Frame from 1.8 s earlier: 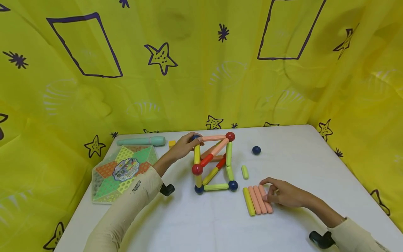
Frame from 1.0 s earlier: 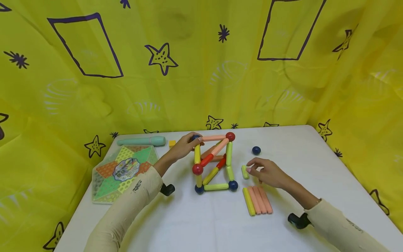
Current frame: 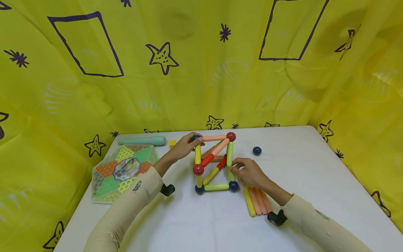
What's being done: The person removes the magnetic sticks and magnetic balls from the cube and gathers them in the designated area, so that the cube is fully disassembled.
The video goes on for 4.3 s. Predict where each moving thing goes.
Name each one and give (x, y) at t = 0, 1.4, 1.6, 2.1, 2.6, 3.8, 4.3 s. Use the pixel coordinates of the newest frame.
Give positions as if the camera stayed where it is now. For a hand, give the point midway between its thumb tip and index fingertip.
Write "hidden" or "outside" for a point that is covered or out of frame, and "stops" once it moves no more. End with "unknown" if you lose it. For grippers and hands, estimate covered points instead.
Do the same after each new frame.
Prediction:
short green magnetic stick: (231, 174) (237, 177) (236, 175) (260, 173) (271, 181) (253, 172) (251, 172)
right hand: (233, 169) (237, 182) (236, 179) (260, 175) (272, 182) (254, 173) (254, 174)

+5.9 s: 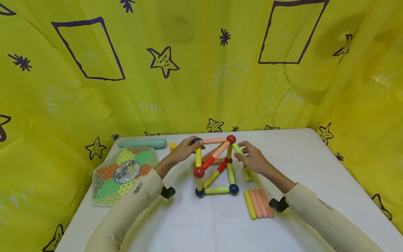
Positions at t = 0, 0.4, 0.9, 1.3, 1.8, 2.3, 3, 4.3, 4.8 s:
magnetic stick-and-ball cube: (215, 167) (215, 167) (216, 167) (216, 167) (216, 167) (216, 167) (215, 167) (206, 166) (204, 166)
long green magnetic stick: (239, 152) (241, 151) (242, 150) (257, 160) (278, 189) (276, 198) (273, 203) stops
long pink magnetic stick: (221, 150) (221, 150) (221, 150) (221, 150) (221, 150) (221, 150) (221, 150) (210, 149) (209, 149)
short red magnetic stick: (208, 163) (208, 163) (208, 163) (208, 163) (208, 163) (208, 163) (208, 163) (198, 162) (196, 162)
red magnetic ball: (199, 173) (199, 173) (199, 173) (199, 173) (199, 173) (199, 173) (199, 173) (189, 171) (187, 171)
left hand: (206, 143) (206, 143) (207, 143) (207, 143) (207, 143) (207, 143) (206, 143) (196, 142) (196, 142)
right hand: (238, 150) (238, 146) (238, 145) (252, 150) (274, 188) (271, 198) (270, 198) (254, 185) (228, 186)

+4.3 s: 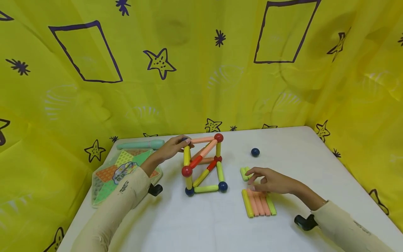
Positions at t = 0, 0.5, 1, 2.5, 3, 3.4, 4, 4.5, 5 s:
long pink magnetic stick: (208, 148) (207, 148) (207, 149) (217, 150) (222, 151) (223, 152) (227, 151) (241, 161) (262, 171)
right hand: (252, 183) (226, 185) (214, 159) (213, 159) (226, 150) (223, 142) (223, 144) (233, 150) (256, 165)

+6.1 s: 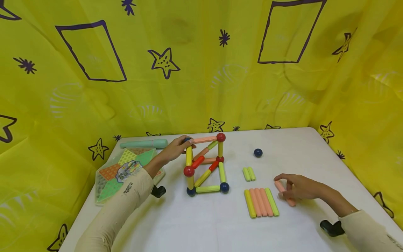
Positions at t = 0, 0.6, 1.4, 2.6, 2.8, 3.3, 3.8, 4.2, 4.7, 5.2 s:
long pink magnetic stick: (285, 193) (278, 199) (273, 201) (268, 203) stops
short red magnetic stick: (198, 162) (198, 162) (198, 162) (197, 162) (199, 163) (198, 164) (222, 163) (261, 164) (262, 167) (256, 171)
right hand: (280, 189) (279, 196) (274, 198) (201, 166) (200, 167) (193, 172) (216, 167) (255, 167) (259, 173) (259, 174)

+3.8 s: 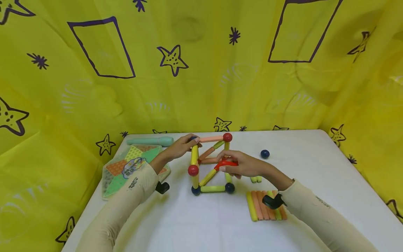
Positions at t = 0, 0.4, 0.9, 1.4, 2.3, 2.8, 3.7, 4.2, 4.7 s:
magnetic stick-and-ball cube: (211, 165) (211, 164) (211, 164) (211, 164) (211, 164) (210, 164) (204, 171) (203, 179) (205, 178)
short red magnetic stick: (229, 164) (269, 166) (270, 169) (263, 173) stops
red magnetic ball: (193, 170) (193, 170) (193, 170) (193, 170) (193, 170) (193, 170) (206, 181) (226, 181) (228, 179)
left hand: (203, 141) (203, 141) (203, 141) (202, 141) (202, 140) (202, 140) (186, 153) (188, 180) (189, 182)
right hand: (223, 168) (263, 169) (266, 174) (266, 176) (266, 174) (251, 158) (228, 174) (223, 168) (230, 165)

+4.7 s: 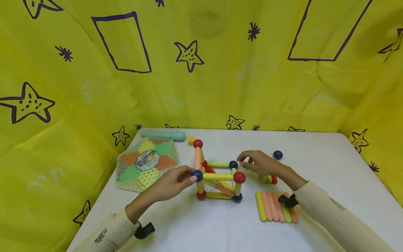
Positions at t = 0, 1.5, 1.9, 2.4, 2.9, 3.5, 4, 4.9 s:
left hand: (200, 178) (209, 142) stops
right hand: (242, 164) (235, 179) (235, 178) (236, 180) (236, 181) (236, 178) (233, 184) (235, 183)

